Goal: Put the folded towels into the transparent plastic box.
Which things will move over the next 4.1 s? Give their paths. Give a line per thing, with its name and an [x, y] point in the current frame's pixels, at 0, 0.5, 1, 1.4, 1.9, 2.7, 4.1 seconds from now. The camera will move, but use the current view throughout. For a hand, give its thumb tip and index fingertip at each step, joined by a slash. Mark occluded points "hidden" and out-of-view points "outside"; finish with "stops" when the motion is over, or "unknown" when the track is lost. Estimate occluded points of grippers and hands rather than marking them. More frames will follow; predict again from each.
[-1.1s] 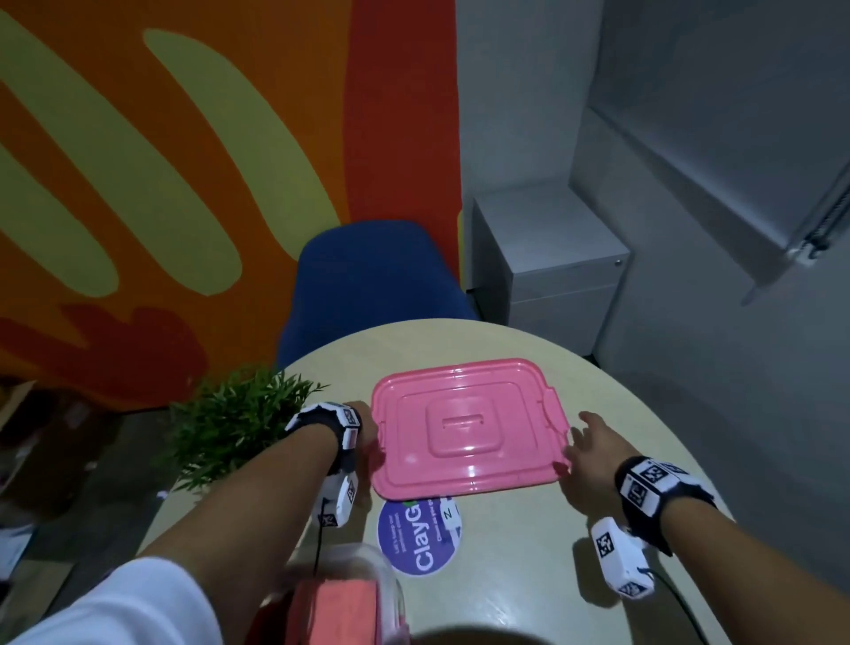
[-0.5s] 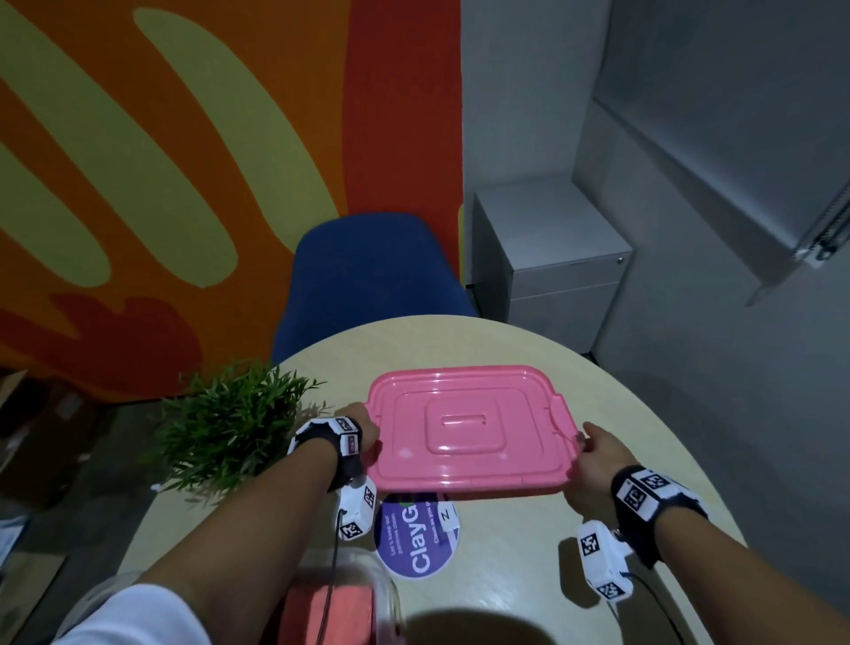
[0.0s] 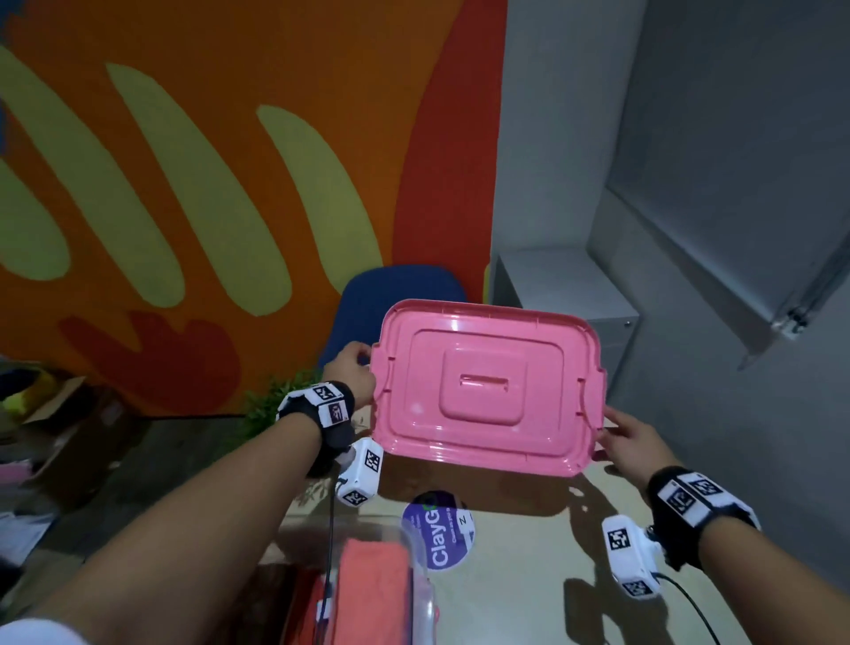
pink plastic lid: [486, 386] [351, 468] [261, 635] [282, 635] [282, 635] [276, 637] [452, 416]
transparent plastic box: [348, 588] [348, 588] [348, 588] [348, 588] [348, 588] outside [463, 481]
left hand: [374, 368]/[374, 358] [102, 431]/[189, 438] outside/[120, 618] outside/[136, 593] outside outside [367, 484]/[383, 428]
right hand: [595, 430]/[589, 399] [543, 475]/[487, 492] [381, 623]/[409, 565] [397, 639]/[421, 573] outside outside/[419, 644] [505, 473]/[511, 425]

